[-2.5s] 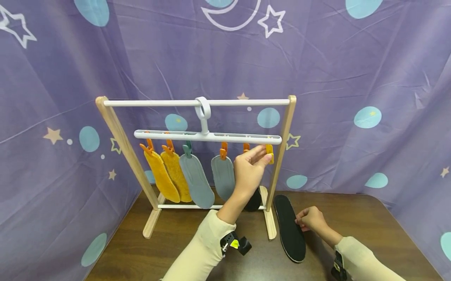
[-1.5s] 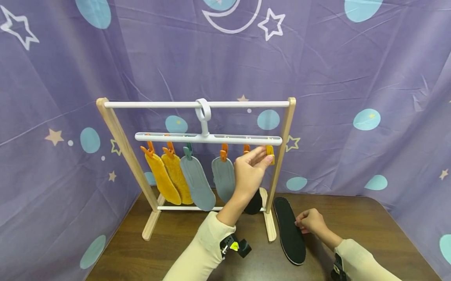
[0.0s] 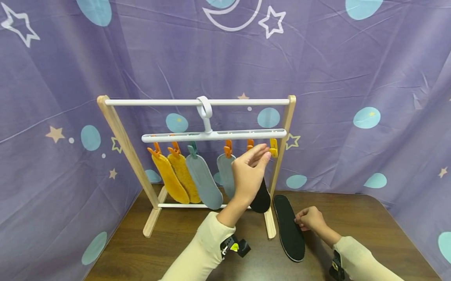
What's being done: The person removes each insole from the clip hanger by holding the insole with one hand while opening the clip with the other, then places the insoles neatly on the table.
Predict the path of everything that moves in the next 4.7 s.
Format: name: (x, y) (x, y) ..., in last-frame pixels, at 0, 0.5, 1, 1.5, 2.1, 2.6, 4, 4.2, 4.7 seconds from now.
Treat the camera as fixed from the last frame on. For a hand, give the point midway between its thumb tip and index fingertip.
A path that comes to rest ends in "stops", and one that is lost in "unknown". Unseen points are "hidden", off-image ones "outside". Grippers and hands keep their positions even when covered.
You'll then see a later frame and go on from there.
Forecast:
black insole: (261, 194) (261, 194) (261, 194) (261, 194) (255, 187) (257, 187) (249, 191) stops
left hand: (263, 148) (247, 147) (240, 147) stops
right hand: (293, 222) (292, 221) (290, 207) (272, 184) (258, 183) (257, 183) (252, 189) stops

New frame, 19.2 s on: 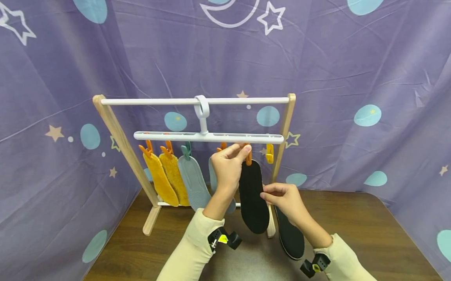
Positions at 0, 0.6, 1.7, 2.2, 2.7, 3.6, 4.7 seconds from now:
black insole: (253, 197) (254, 197) (256, 199) (259, 198) (265, 196) (273, 195) (285, 194)
right hand: (256, 194) (257, 195) (260, 196) (263, 195) (269, 193) (276, 191) (288, 190)

